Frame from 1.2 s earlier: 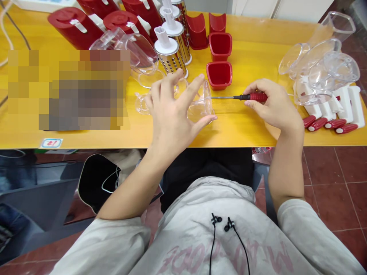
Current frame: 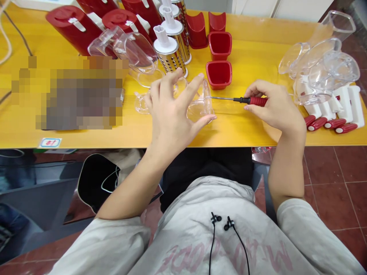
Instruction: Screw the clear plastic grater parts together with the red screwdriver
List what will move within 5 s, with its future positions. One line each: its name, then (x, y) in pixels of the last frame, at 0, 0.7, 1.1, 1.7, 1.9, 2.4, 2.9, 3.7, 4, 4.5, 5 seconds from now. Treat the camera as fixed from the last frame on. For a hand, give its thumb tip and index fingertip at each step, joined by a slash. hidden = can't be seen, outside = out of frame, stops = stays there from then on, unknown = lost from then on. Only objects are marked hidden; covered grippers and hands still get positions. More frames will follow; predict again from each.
right hand: (243, 108)/(243, 100) (244, 106)/(243, 100) (245, 108)/(244, 100) (241, 108)/(242, 102) (241, 106)/(241, 104) (240, 108)/(241, 103) (239, 105)/(241, 110) (240, 113)/(240, 104) (241, 108)/(241, 106) (243, 110)/(240, 104) (243, 97)/(244, 92)

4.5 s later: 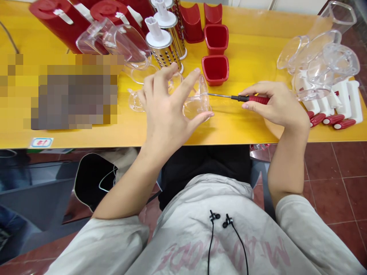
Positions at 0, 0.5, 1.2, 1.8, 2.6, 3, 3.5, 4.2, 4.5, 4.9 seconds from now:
right hand: (240, 107)/(237, 100) (240, 93)/(241, 88) (238, 96)/(240, 93) (238, 103)/(240, 100) (239, 98)/(238, 97) (238, 101)/(239, 98) (235, 105)/(235, 99) (240, 96)/(241, 91) (239, 103)/(239, 88) (238, 102)/(237, 95)

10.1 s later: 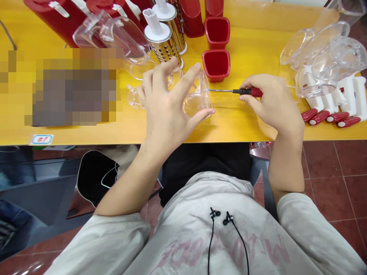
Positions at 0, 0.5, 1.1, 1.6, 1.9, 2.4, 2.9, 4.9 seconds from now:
red-handled screwdriver: (241, 91) (241, 92) (241, 92) (241, 91) (240, 92) (241, 92) (243, 92) (262, 79)
right hand: (235, 96)/(235, 95) (237, 95)/(236, 97) (236, 97)/(233, 95) (237, 96)/(232, 95) (236, 95)/(232, 95) (237, 96)/(233, 95) (238, 97)/(235, 95) (256, 87)/(257, 81)

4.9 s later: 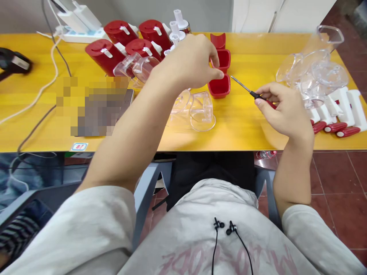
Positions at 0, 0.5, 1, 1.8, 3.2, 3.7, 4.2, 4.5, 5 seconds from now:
red-handled screwdriver: (256, 95) (243, 120) (240, 120) (240, 118) (245, 117) (245, 122) stops
clear plastic grater housing: (194, 110) (195, 110) (196, 111) (198, 110) (203, 109) stops
right hand: (251, 102)/(252, 97) (242, 124)/(238, 124) (239, 125)/(235, 123) (236, 123)/(240, 123) (240, 116)/(246, 122) (239, 127)/(245, 132) (242, 120)/(249, 130) (242, 126)/(246, 125) (243, 126)/(246, 128)

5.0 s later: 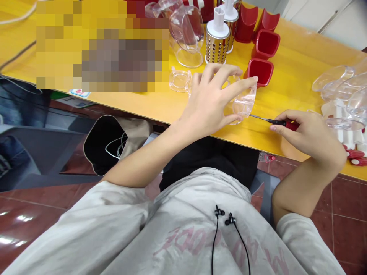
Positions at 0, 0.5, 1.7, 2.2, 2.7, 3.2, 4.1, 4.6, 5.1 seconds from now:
right hand: (271, 126)/(273, 129) (274, 126)/(271, 127) (274, 123)/(269, 125) (270, 123)/(264, 123) (270, 124)/(266, 123) (268, 120)/(260, 123) (263, 119)/(251, 121) (260, 120)/(249, 122) (260, 122)/(252, 122)

